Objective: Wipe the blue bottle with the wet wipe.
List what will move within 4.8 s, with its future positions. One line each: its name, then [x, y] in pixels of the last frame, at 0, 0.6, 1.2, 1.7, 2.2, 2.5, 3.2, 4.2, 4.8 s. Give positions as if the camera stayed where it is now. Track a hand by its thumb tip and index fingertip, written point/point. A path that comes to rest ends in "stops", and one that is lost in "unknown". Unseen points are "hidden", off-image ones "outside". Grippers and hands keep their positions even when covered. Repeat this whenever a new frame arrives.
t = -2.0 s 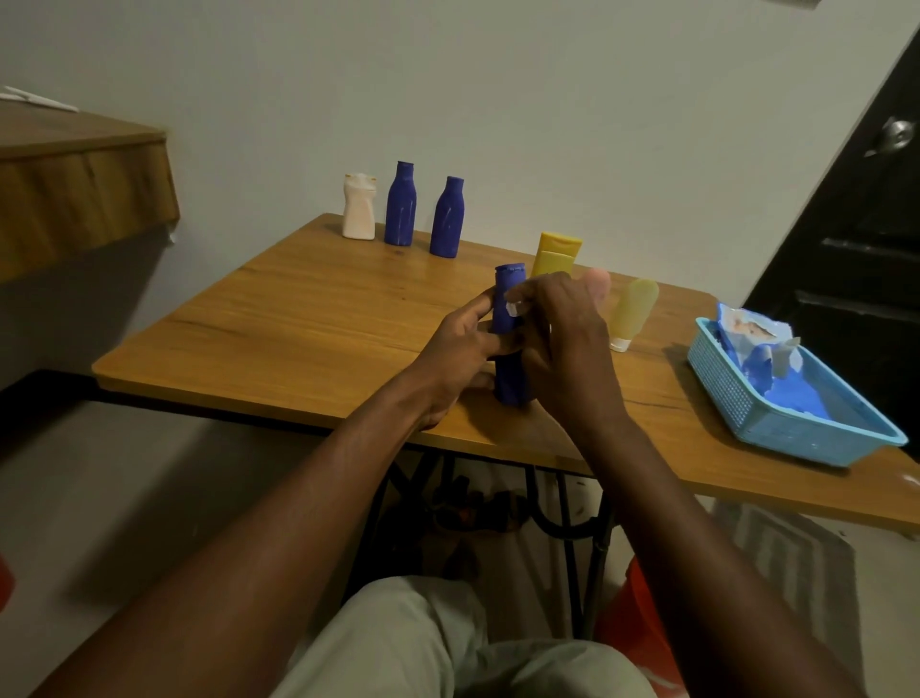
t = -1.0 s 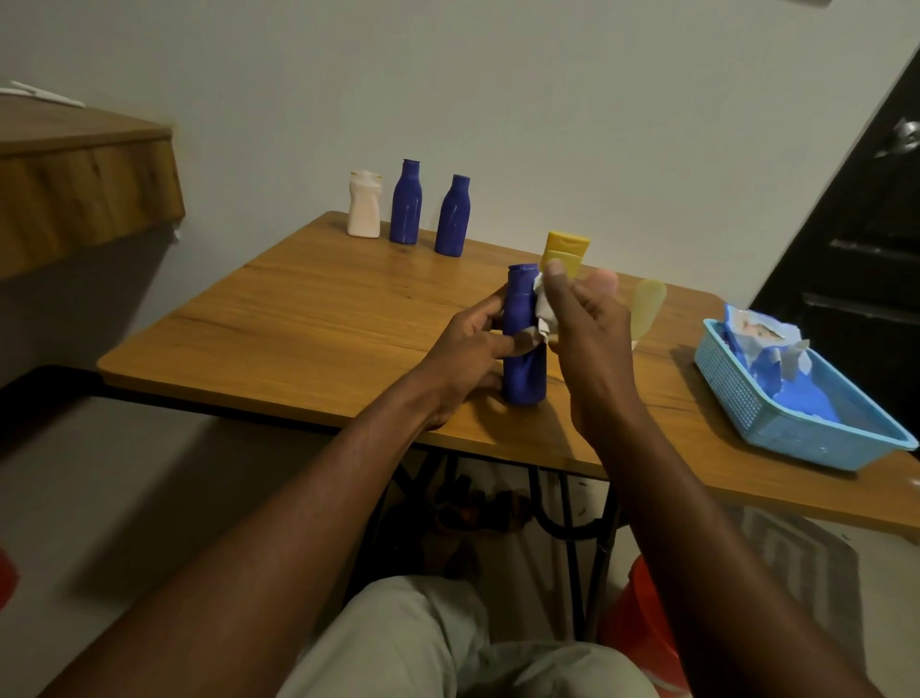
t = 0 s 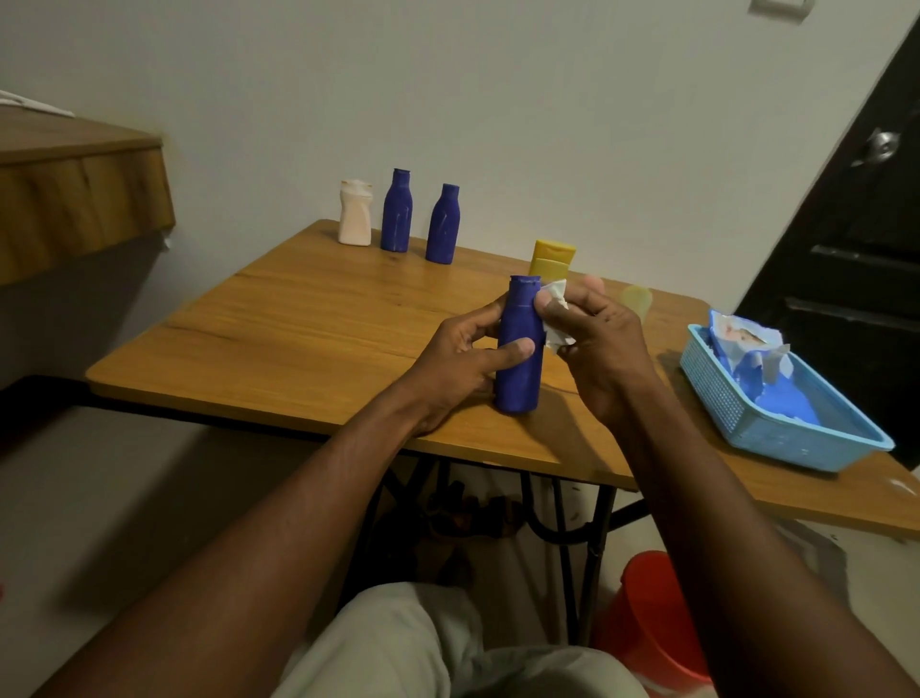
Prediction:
blue plastic bottle: [520, 345] [522, 340] [530, 350] [513, 332] [515, 311] [532, 328] [519, 307] [508, 312] [504, 323]
white wet wipe: [556, 311] [533, 298] [543, 284] [529, 274] [534, 253] [559, 255] [531, 257] [534, 261] [530, 272]
left hand: [528, 346]/[524, 296] [529, 340]/[522, 291] [542, 339]/[540, 293] [527, 330]/[531, 296] [524, 303]/[524, 262] [534, 295]/[536, 264] [540, 278]/[535, 274] [525, 307]/[522, 284] [525, 324]/[519, 301]
right hand: [541, 303]/[534, 300] [541, 290]/[552, 261] [565, 259]/[547, 252] [553, 301]/[541, 256] [566, 270]/[553, 230] [584, 264]/[551, 242] [541, 295]/[539, 249] [551, 274]/[540, 266] [537, 281]/[531, 272]

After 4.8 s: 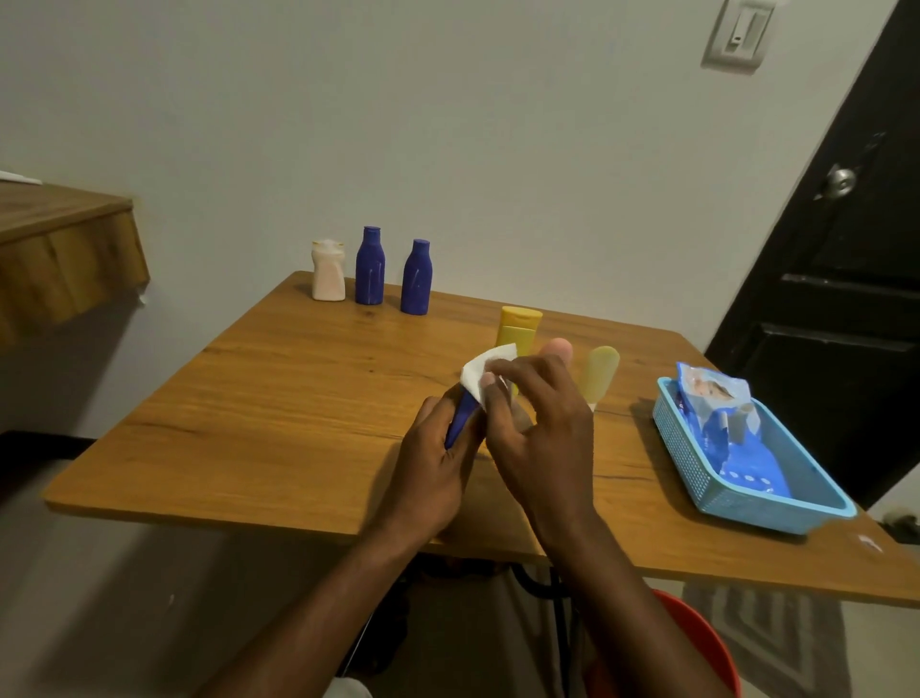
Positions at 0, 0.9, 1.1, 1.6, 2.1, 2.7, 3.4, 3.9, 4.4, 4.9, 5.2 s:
blue plastic bottle: [466, 412] [481, 422] [492, 433] [480, 433] [475, 446] stops
white wet wipe: [486, 368] [508, 401] [511, 370] [493, 390] [501, 436] [498, 427] [494, 423] [503, 376] [490, 394] [471, 375] [526, 376]
left hand: [485, 415]/[481, 385] [486, 408]/[499, 381] [492, 422]/[498, 382] [476, 431]/[482, 385] [473, 442]/[476, 395] [471, 439]/[464, 391] stops
right hand: [492, 379]/[488, 366] [493, 419]/[482, 385] [525, 386]/[489, 393] [503, 420]/[501, 372] [489, 390]/[499, 374] [481, 379]/[484, 364] [482, 372]/[471, 380] [520, 339]/[501, 340] [491, 387]/[472, 348] [477, 347]/[475, 342] [546, 338]/[529, 337]

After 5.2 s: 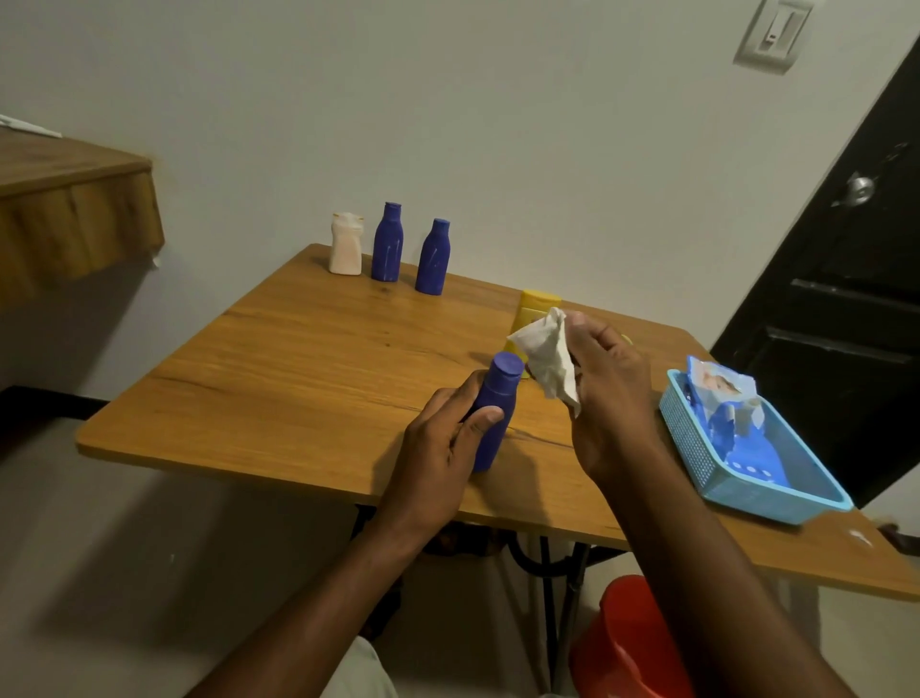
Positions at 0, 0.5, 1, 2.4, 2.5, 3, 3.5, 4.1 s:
blue plastic bottle: [493, 412] [492, 411] [491, 418] [456, 392] [453, 392] [451, 394] [454, 406] [457, 408]
white wet wipe: [549, 354] [524, 380] [536, 389] [483, 454] [485, 461] [471, 465] [473, 475] [476, 478]
left hand: [489, 409]/[486, 365] [492, 411]/[483, 365] [508, 436]/[489, 377] [462, 400]/[446, 370] [456, 395]/[438, 368] [462, 389]/[461, 388] [469, 400]/[461, 396] [473, 402]/[465, 399]
right hand: [572, 318]/[554, 317] [524, 339]/[527, 326] [553, 376]/[548, 353] [498, 432]/[490, 403] [497, 440]/[495, 409] [483, 453]/[495, 419] [483, 464]/[493, 432] [494, 466]/[498, 439]

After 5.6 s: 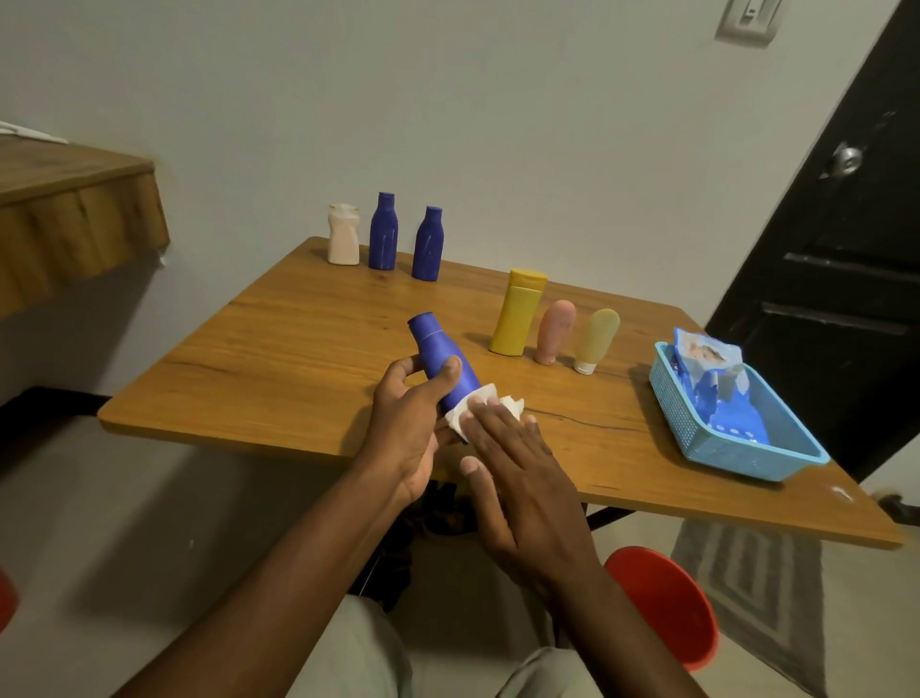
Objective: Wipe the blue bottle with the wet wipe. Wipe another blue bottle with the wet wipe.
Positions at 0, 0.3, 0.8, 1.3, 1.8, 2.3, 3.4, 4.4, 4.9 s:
blue plastic bottle: [446, 367] [489, 392] [482, 354] [465, 282] [467, 301] stops
blue plastic bottle: [428, 245] [428, 245] [428, 245] [428, 245] [428, 245] [428, 245] [428, 246] [419, 278] [465, 391]
white wet wipe: [482, 409] [508, 351] [504, 391] [519, 364] [503, 354] [502, 347] [459, 218] [456, 238] [474, 360]
left hand: [457, 359]/[441, 349] [492, 376]/[500, 360] [487, 339]/[486, 324] [467, 286]/[463, 258] [467, 307]/[461, 280] [451, 315]/[450, 270] [439, 220]/[435, 209] [437, 211]/[424, 233] [492, 316]/[482, 339]
right hand: [469, 459]/[463, 407] [505, 375]/[497, 341] [500, 394]/[493, 370] [530, 360]/[523, 348] [517, 352]/[509, 342] [518, 342]/[510, 332] [473, 210]/[465, 208] [470, 215]/[460, 202] [482, 390]/[480, 360]

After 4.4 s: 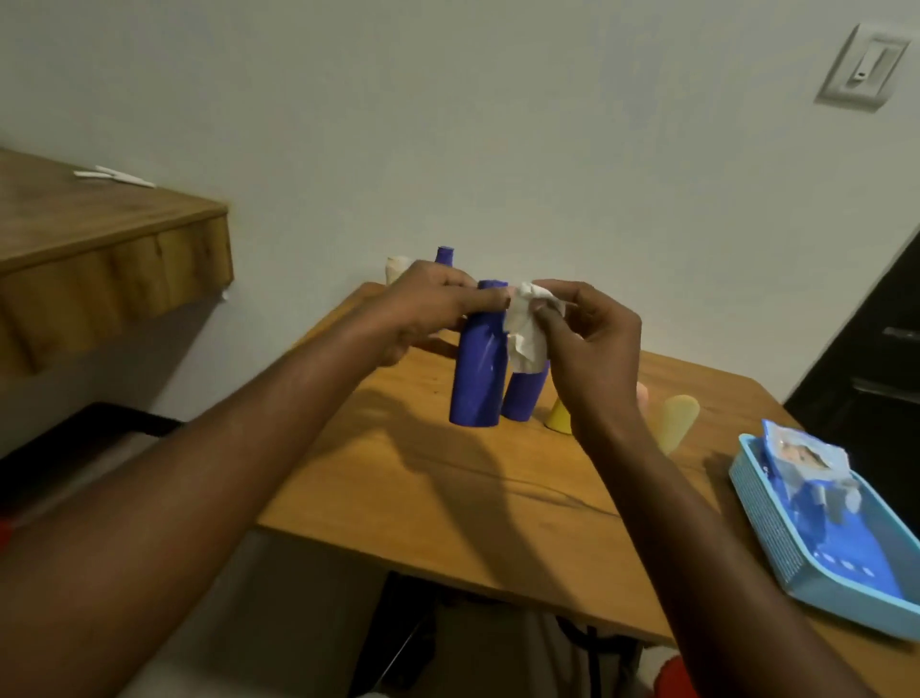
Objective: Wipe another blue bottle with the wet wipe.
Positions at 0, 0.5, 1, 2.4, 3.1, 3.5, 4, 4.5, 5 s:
blue plastic bottle: [480, 357] [526, 496] [526, 487] [535, 479] [530, 481] stops
white wet wipe: [528, 325] [540, 465] [560, 477] [543, 535] [546, 550] [537, 547] [524, 547] [524, 548] [543, 539]
left hand: [508, 293]/[490, 311] [564, 418]/[547, 435] [566, 436]/[554, 439] [561, 457]/[545, 464] [554, 454]/[541, 458] [553, 458]/[536, 460] [550, 461]/[530, 465] stops
right hand: [545, 302]/[535, 288] [548, 502]/[546, 467] [513, 549]/[532, 475] [514, 619]/[517, 542] [521, 631]/[530, 553] [499, 638]/[511, 554] [499, 631]/[501, 558] [507, 617]/[503, 564] [527, 603]/[536, 534]

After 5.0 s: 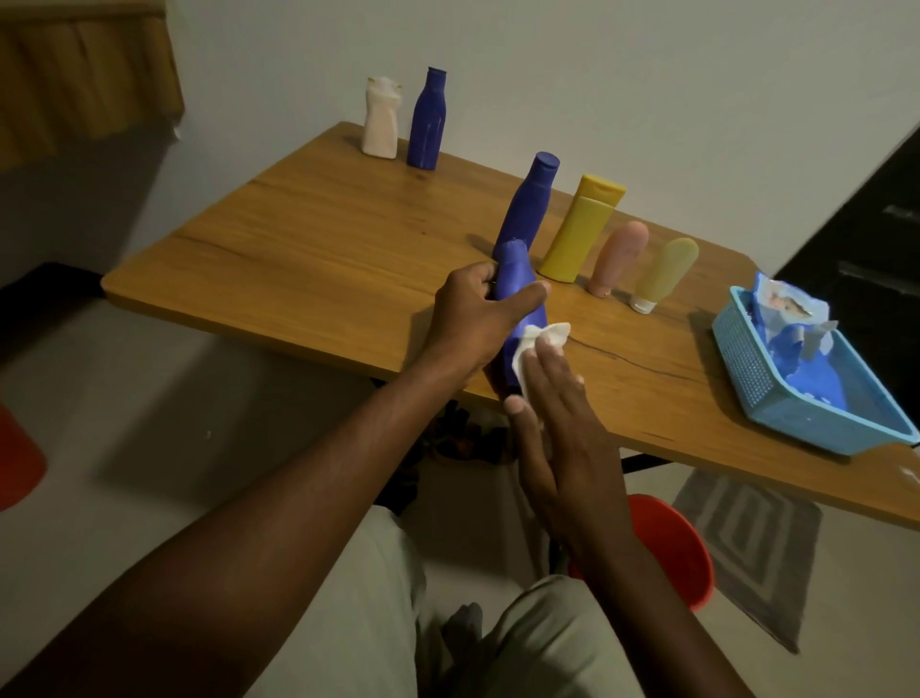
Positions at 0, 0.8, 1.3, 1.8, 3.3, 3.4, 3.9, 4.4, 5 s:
white wet wipe: [536, 348] [522, 362] [528, 352] [523, 372] [553, 386] [549, 385] [558, 383] [552, 382] [520, 348]
left hand: [544, 285]/[519, 292] [549, 282]/[528, 298] [551, 285]/[527, 307] [554, 286]/[518, 309] [551, 293]/[525, 309] [552, 292]/[526, 308] [551, 282]/[527, 299] [549, 268]/[517, 298] [519, 272]/[522, 244]
right hand: [517, 401]/[528, 348] [496, 430]/[508, 369] [526, 393]/[519, 359] [522, 393]/[527, 372] [529, 393]/[573, 387] [523, 391]/[568, 389] [546, 388]/[575, 389] [527, 389]/[567, 378] [530, 369]/[546, 316]

